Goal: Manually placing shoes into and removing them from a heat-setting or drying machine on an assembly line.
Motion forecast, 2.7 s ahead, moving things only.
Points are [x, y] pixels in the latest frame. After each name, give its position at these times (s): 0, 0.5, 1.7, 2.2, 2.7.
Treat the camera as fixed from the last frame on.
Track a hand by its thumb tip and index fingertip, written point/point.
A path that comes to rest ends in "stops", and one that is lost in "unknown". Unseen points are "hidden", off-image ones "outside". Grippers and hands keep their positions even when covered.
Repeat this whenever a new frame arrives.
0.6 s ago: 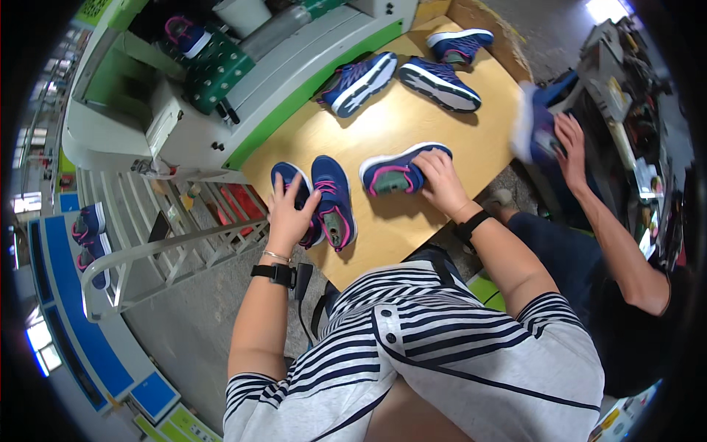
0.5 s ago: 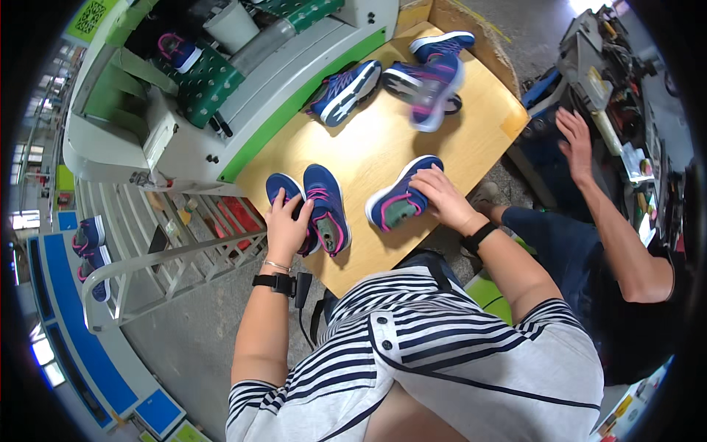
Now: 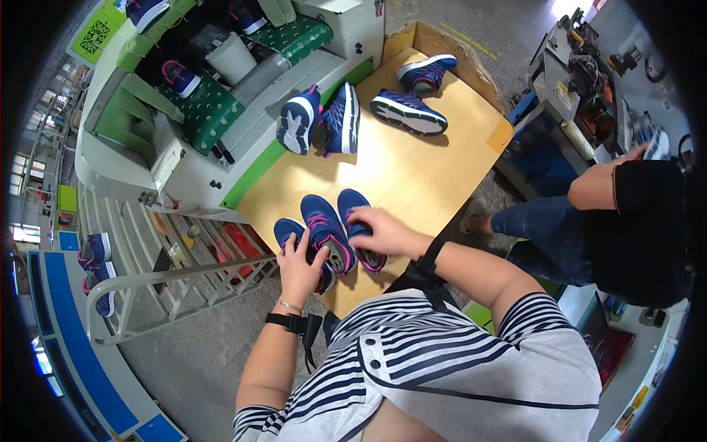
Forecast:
navy sneaker with pink trim: [300, 252] [303, 249] [186, 88] stops
navy sneaker with pink trim: [361, 229] [326, 236] stops
navy sneaker with pink trim: [409, 113] [412, 117] [316, 102] [257, 27] [255, 24]
navy sneaker with pink trim: hidden hidden hidden [383, 137] [407, 150]
left hand: [327, 252]/[307, 231] [327, 256]/[308, 234] [196, 81]/[172, 82] [328, 256]/[311, 230] [315, 242]/[305, 225]
right hand: [355, 241]/[349, 219] [422, 141]/[434, 128] [366, 134]/[372, 83] [279, 34]/[270, 17] [417, 173]/[427, 157]

